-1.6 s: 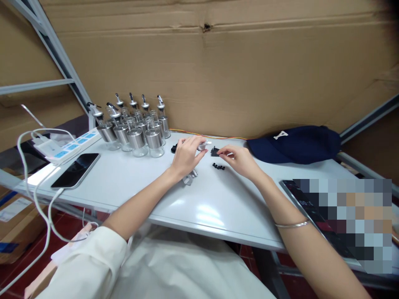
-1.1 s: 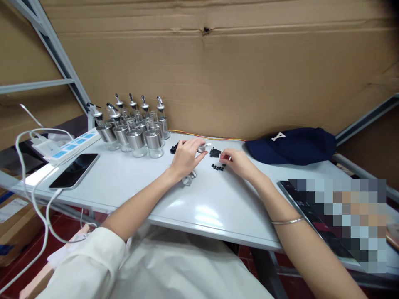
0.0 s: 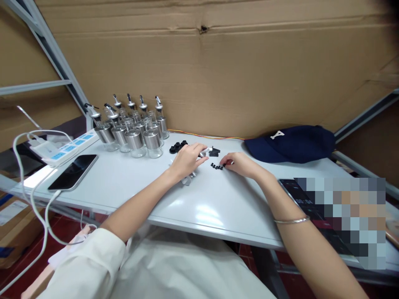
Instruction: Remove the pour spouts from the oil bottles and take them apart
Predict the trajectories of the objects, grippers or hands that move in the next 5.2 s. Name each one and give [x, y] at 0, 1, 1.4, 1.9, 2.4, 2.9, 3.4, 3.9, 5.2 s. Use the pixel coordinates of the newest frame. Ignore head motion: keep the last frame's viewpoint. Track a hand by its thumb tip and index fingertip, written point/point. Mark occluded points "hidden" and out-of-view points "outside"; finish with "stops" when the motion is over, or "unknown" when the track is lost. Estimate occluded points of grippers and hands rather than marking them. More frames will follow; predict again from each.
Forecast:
silver pour spout: [206, 152] [206, 153] [206, 156] [208, 156] [215, 152] [216, 155] [213, 154] [210, 149] [207, 152]
black rubber stopper: hidden hidden hidden [203, 157] [210, 152] [210, 155] [209, 153] [206, 148] [204, 151]
left hand: [207, 158]/[207, 150] [207, 160]/[207, 152] [208, 162]/[208, 153] [208, 163]/[212, 152] [209, 155]/[213, 151] [210, 159]/[208, 154] [211, 155]/[206, 152] [207, 145]/[204, 152] [204, 150]/[198, 154]
right hand: [229, 165]/[220, 167] [227, 165]/[214, 168] [226, 162]/[213, 162] [211, 157]/[209, 158] [215, 150]/[216, 157] [214, 151]/[222, 161] [214, 150]/[215, 162] [213, 150]/[211, 155] [208, 150]/[207, 161]

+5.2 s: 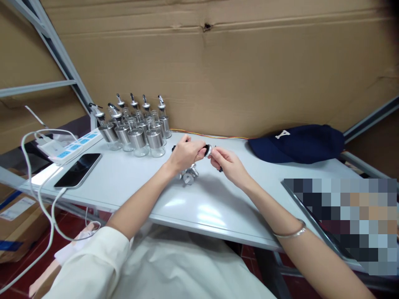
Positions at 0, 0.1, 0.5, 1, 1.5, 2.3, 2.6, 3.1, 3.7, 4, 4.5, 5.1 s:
silver pour spout: [210, 151] [211, 150] [210, 152] [208, 155] [214, 151] [219, 147] [220, 145] [218, 146] [200, 166] [196, 170] stops
black rubber stopper: [206, 150] [207, 149] [205, 152] [202, 154] [209, 150] [186, 139] [189, 151] stops
left hand: [206, 150]/[201, 154] [207, 147]/[201, 153] [210, 142]/[200, 156] [210, 144]/[199, 157] [212, 145]/[209, 155] [184, 143]/[188, 138] [186, 153]/[193, 152] [183, 145]/[193, 138] [199, 154]/[193, 162] [201, 165]/[194, 164] [192, 161]/[186, 163] [166, 125]/[162, 118]
right hand: [211, 150]/[210, 160] [212, 150]/[210, 157] [213, 156]/[212, 155] [215, 158]/[210, 157] [220, 150]/[217, 153] [225, 141]/[225, 153] [226, 140]/[225, 151] [223, 143]/[222, 148] [205, 168]/[203, 167] [201, 178]/[199, 175] [201, 181]/[199, 178] [206, 166]/[204, 167]

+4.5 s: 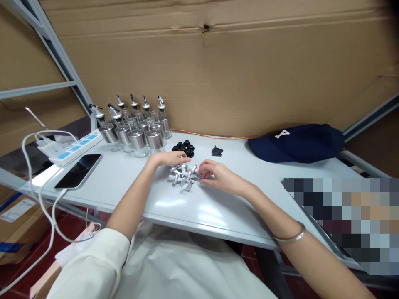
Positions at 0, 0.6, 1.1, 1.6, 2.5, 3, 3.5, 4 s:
glass oil bottle with steel sleeve: [124, 136] [124, 136] [126, 136] [128, 137] [122, 153] [154, 182] [190, 198] [207, 214]
silver pour spout: [116, 114] [116, 114] [116, 114] [116, 114] [110, 132] [148, 159] [192, 174] [219, 180]
black flip lever: [112, 107] [112, 107] [112, 107] [112, 107] [104, 126] [145, 148] [194, 164] [222, 178]
left hand: [192, 161]/[186, 163] [166, 125]/[162, 118] [144, 128]/[129, 115] [127, 126]/[115, 118] [119, 140]/[114, 140] [149, 166]/[151, 163] [195, 187]/[199, 168] [214, 193]/[221, 177]
right hand: [202, 181]/[199, 178] [206, 166]/[204, 167] [205, 173]/[202, 171] [203, 178]/[196, 174] [205, 172]/[197, 171] [204, 172]/[195, 168] [208, 158]/[193, 157] [207, 174]/[203, 184]

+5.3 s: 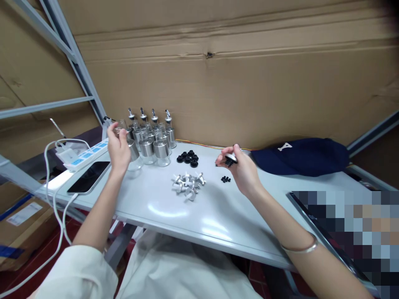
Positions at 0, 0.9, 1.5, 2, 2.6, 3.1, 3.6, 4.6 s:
silver pour spout: [231, 158] [218, 167] [205, 171] [207, 177] stops
black flip lever: [231, 161] [217, 173] [203, 176] [207, 181] [213, 173] [232, 154] [225, 165] [221, 165]
black rubber stopper: hidden [221, 158] [209, 165] hidden hidden hidden hidden hidden
left hand: [123, 129]/[119, 123] [218, 179]/[213, 155] [215, 181]/[212, 162] [220, 189]/[216, 173] [220, 190]/[209, 189] [213, 187]/[208, 183] [211, 191]/[205, 185] [209, 187]/[207, 179]
right hand: [235, 142]/[225, 154] [215, 160]/[214, 166] [209, 170]/[206, 161] [205, 175]/[206, 163] [208, 180]/[207, 170] [226, 154]/[226, 162] [229, 166]/[226, 168] [226, 166]/[221, 165]

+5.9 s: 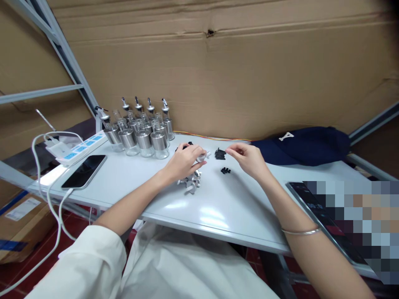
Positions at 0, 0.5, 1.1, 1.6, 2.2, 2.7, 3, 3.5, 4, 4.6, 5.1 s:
silver pour spout: [204, 156] [205, 158] [205, 158] [205, 158] [206, 158] [207, 158] [206, 158] [207, 160] [207, 161] [210, 158] [211, 162]
small black spout tip cap: [226, 150] [230, 166] [228, 168] [229, 168] [227, 169] [227, 168] [226, 168] [228, 170] hidden hidden hidden
left hand: [205, 161]/[204, 155] [206, 164]/[205, 157] [206, 164]/[205, 158] [207, 164]/[205, 158] [207, 165]/[206, 159] [207, 165]/[206, 159] [206, 166]/[205, 159] [207, 169]/[207, 160] [210, 171]/[203, 159] [205, 164]/[208, 156] [207, 166]/[207, 160]
right hand: [226, 150]/[228, 156] [230, 165]/[230, 168] [230, 165]/[229, 168] [230, 164]/[229, 168] [229, 163]/[221, 166] [229, 166]/[226, 167] [230, 164]/[225, 167] [224, 152]/[221, 158] [209, 162]/[208, 167] [213, 154]/[221, 166] [212, 156]/[223, 168]

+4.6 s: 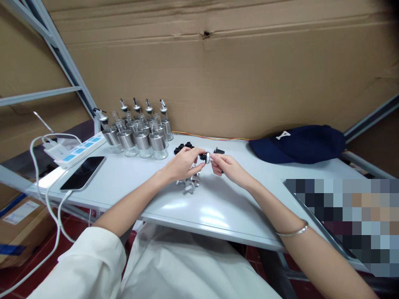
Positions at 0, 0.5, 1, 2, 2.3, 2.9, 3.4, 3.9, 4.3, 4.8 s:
silver pour spout: [208, 158] [209, 162] [207, 161] [204, 156] [203, 156] [208, 155] [210, 155] [215, 148] [218, 143] [203, 161]
black rubber stopper: [203, 156] [204, 161] [204, 159] [199, 155] [199, 155] [202, 153] [199, 149] [182, 152] [183, 155] [185, 156]
left hand: [203, 164]/[206, 155] [205, 165]/[205, 160] [203, 163]/[204, 157] [202, 150]/[191, 159] [204, 148]/[192, 161] [204, 155]/[203, 154] [198, 152]/[199, 146] [179, 155]/[184, 153] [179, 156]/[183, 154] [188, 158]/[187, 160]
right hand: [211, 154]/[219, 166] [210, 156]/[221, 168] [208, 160]/[209, 171] [206, 160]/[208, 165] [207, 161]/[208, 160] [210, 156]/[211, 166] [212, 153]/[209, 163] [218, 148]/[213, 157] [217, 150]/[215, 152] [208, 165]/[205, 168]

